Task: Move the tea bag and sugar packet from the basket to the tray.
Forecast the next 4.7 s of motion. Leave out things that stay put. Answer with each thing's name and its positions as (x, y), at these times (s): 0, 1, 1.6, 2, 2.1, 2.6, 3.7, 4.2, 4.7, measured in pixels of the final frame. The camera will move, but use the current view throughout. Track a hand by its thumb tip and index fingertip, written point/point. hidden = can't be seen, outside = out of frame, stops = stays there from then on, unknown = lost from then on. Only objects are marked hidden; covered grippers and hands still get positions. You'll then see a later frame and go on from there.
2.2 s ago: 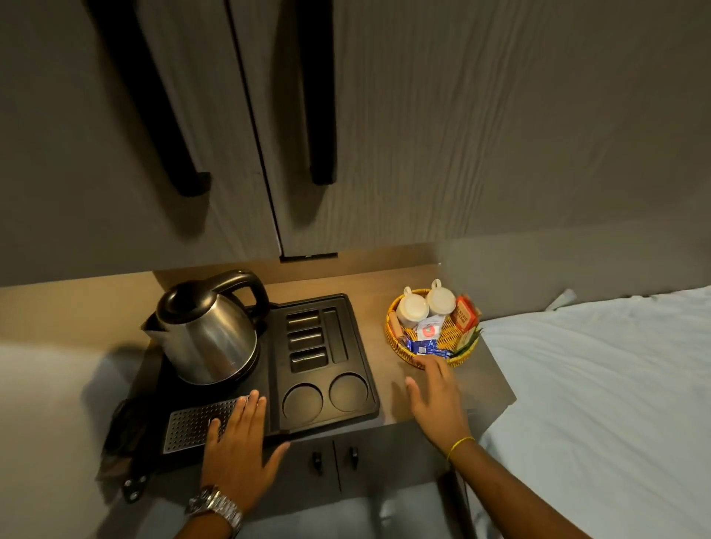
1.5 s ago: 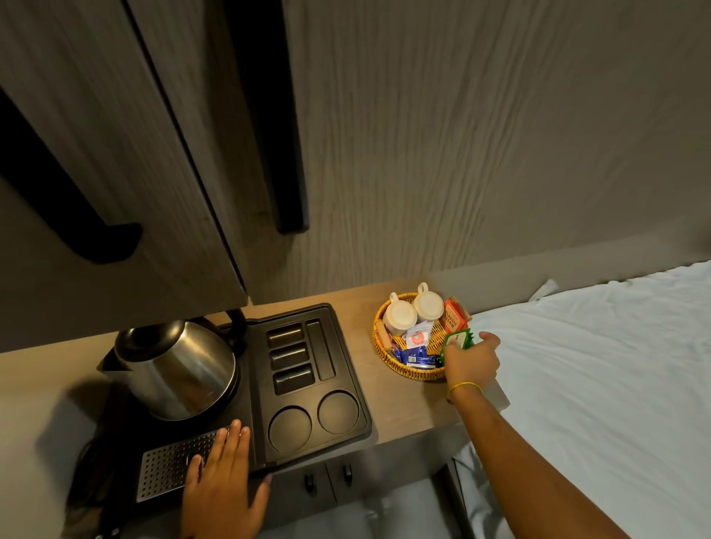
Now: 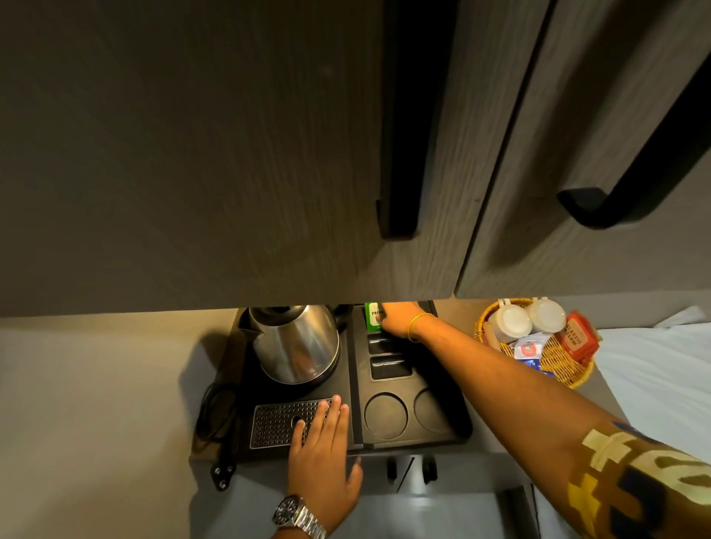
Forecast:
orange-red Classic Assam tea bag packet: (578, 337) (585, 326) (395, 325) (375, 333) (376, 336) (385, 332) stops
white sugar packets with red logo: (530, 348) (530, 348) (530, 348) (530, 348) (530, 348) (530, 348) (463, 344) (386, 367) (390, 366)
right hand: (380, 314)/(386, 312) (600, 327)/(598, 331) (399, 322)/(396, 316) (383, 333)/(380, 324) (384, 333)/(380, 326) (412, 316)/(409, 305) (482, 340)/(478, 339) (391, 370)/(393, 357) (481, 345)/(476, 338)

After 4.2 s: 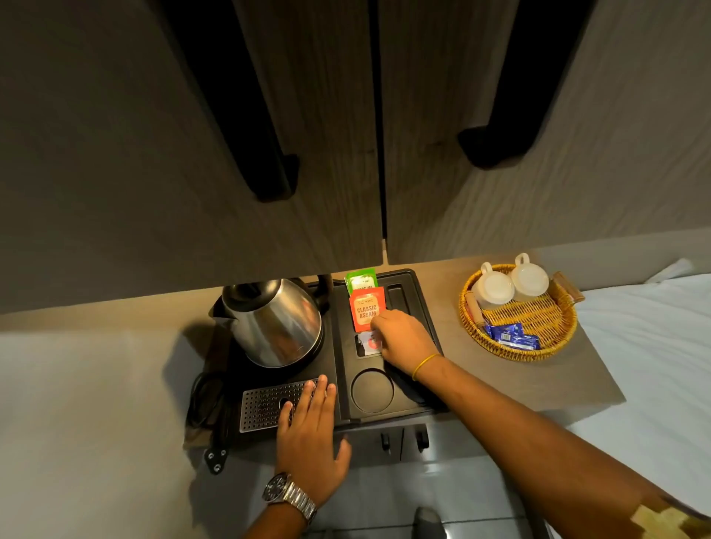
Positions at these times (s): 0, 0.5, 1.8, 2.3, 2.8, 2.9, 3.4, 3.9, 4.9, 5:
blue sachets: (507, 331) (507, 331) (512, 322) (418, 322) (400, 322) (401, 331) stops
left hand: (348, 450)/(332, 392) (348, 450)/(331, 393) (348, 455)/(331, 394) (348, 451)/(331, 393) (349, 451)/(333, 393) (349, 452)/(333, 393) (353, 467)/(335, 398) stops
right hand: (374, 345)/(377, 332) (459, 313)/(454, 306) (518, 331)/(514, 318) (421, 331)/(424, 333) (400, 328)/(408, 333) (412, 327)/(416, 334) (488, 322)/(490, 321) stops

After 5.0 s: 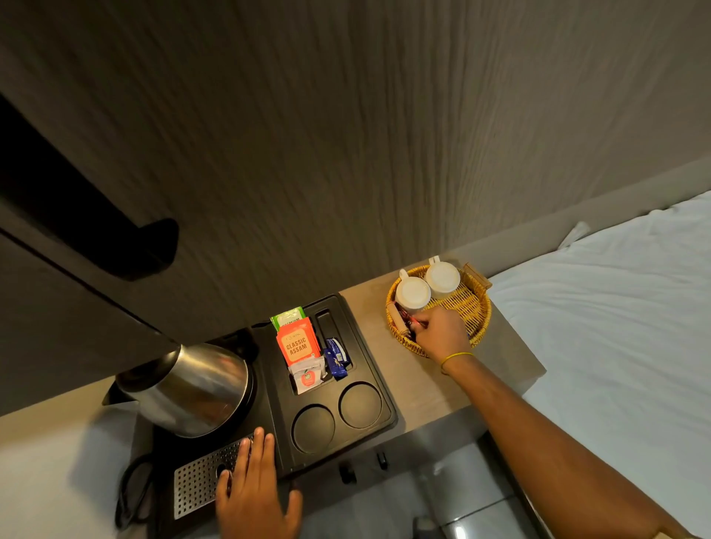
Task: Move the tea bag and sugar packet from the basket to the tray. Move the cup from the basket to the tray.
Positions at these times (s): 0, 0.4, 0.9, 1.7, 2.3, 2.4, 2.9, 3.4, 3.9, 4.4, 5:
red coffee stick sachet: (407, 319) (410, 295) (328, 322) (331, 328) stops
red coffee stick sachet: hidden hidden hidden hidden (405, 292) (382, 298) (323, 321) stops
white cup: (412, 293) (412, 293) (412, 293) (412, 293) (412, 293) (412, 293) (412, 293) (407, 296) (353, 329) (303, 428) (308, 428)
left hand: (307, 515)/(276, 446) (302, 510)/(274, 444) (301, 510)/(273, 447) (306, 509)/(275, 441) (302, 508)/(274, 443) stops
right hand: (413, 324)/(411, 327) (418, 306)/(413, 309) (332, 328)/(335, 330) (411, 336)/(407, 333) (411, 309)/(414, 309) (386, 315)/(386, 318) (324, 331)/(331, 330) (405, 318)/(406, 283) (357, 350)/(348, 305) (310, 461)/(291, 416) (300, 439)/(299, 375)

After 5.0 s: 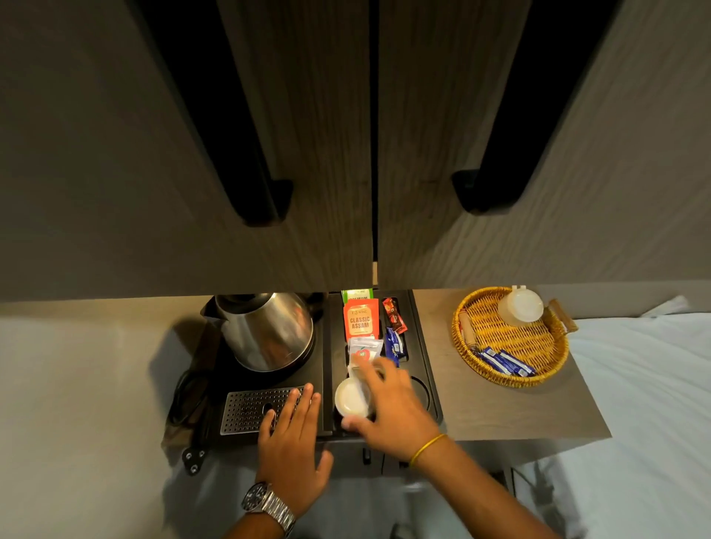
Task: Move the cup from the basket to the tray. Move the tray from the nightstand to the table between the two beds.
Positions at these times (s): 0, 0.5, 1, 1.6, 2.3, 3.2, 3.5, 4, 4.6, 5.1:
green tea bag packet: (357, 295) (357, 295) (357, 295) (357, 295) (357, 295) (377, 326) (462, 391) hidden hidden hidden
orange-red Classic Assam tea bag packet: (361, 319) (361, 319) (361, 319) (361, 319) (361, 319) (388, 362) (475, 445) hidden hidden hidden
white sugar packets with red logo: (363, 352) (363, 352) (363, 352) (363, 352) (363, 352) (396, 408) (486, 513) hidden hidden hidden
blue sachets: (393, 345) (393, 345) (393, 345) (393, 345) (393, 345) (437, 400) (547, 518) hidden hidden hidden
red coffee stick sachet: (394, 316) (394, 316) (394, 316) (394, 316) (394, 316) (429, 356) (534, 444) hidden hidden hidden
red coffee stick sachet: (392, 312) (392, 312) (392, 312) (392, 312) (392, 312) (427, 355) (536, 451) hidden hidden hidden
white cup: (353, 398) (353, 398) (353, 398) (353, 398) (353, 398) (398, 477) outside hidden hidden hidden
white cup: (521, 307) (515, 303) (477, 323) (402, 391) (405, 399) (465, 463) outside hidden hidden hidden
black tray with steel kettle: (324, 367) (324, 367) (324, 367) (324, 367) (323, 367) (345, 440) outside hidden hidden hidden
left hand: (330, 465)/(318, 402) (329, 465)/(316, 401) (330, 461)/(317, 400) (331, 444)/(316, 395) (221, 368)/(213, 410) (195, 468)/(210, 488) outside outside unknown
right hand: (353, 408)/(365, 349) (504, 318)/(511, 294) (464, 348)/(475, 312) (387, 413)/(395, 365) (402, 380)/(429, 386) (473, 421)/(465, 449) outside unknown

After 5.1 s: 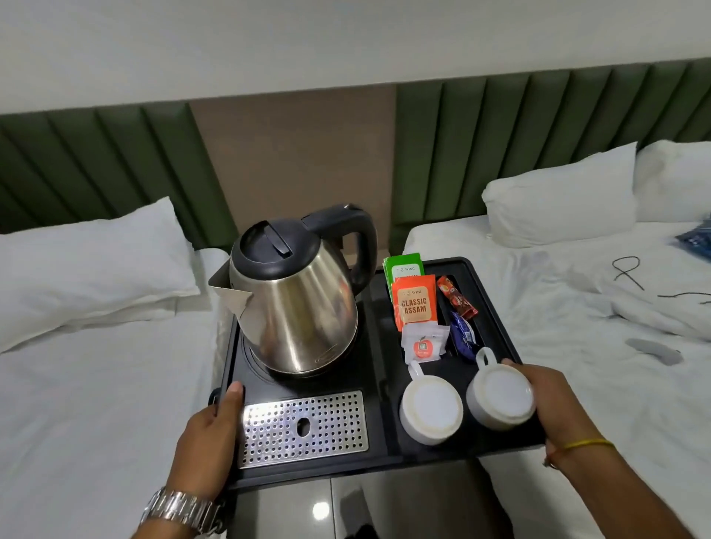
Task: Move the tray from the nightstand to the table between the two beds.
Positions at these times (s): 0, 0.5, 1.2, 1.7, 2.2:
green tea bag packet: (403, 268) (348, 182) (338, 255) stops
orange-red Classic Assam tea bag packet: (414, 301) (355, 203) (341, 264) stops
white sugar packets with red logo: (424, 343) (360, 225) (343, 276) stops
blue sachets: (462, 336) (380, 219) (354, 273) stops
red coffee stick sachet: (457, 298) (377, 198) (353, 263) stops
red coffee stick sachet: (453, 295) (375, 196) (352, 262) stops
white cup: (431, 408) (363, 258) (344, 292) stops
white cup: (501, 395) (398, 249) (363, 287) stops
black tray with steel kettle: (374, 372) (332, 238) (328, 283) stops
left hand: (232, 380)/(228, 435) (261, 232)/(264, 258) (289, 285)/(290, 296) stops
right hand: (500, 363)/(497, 379) (398, 235)/(396, 241) (366, 281)/(363, 284) stops

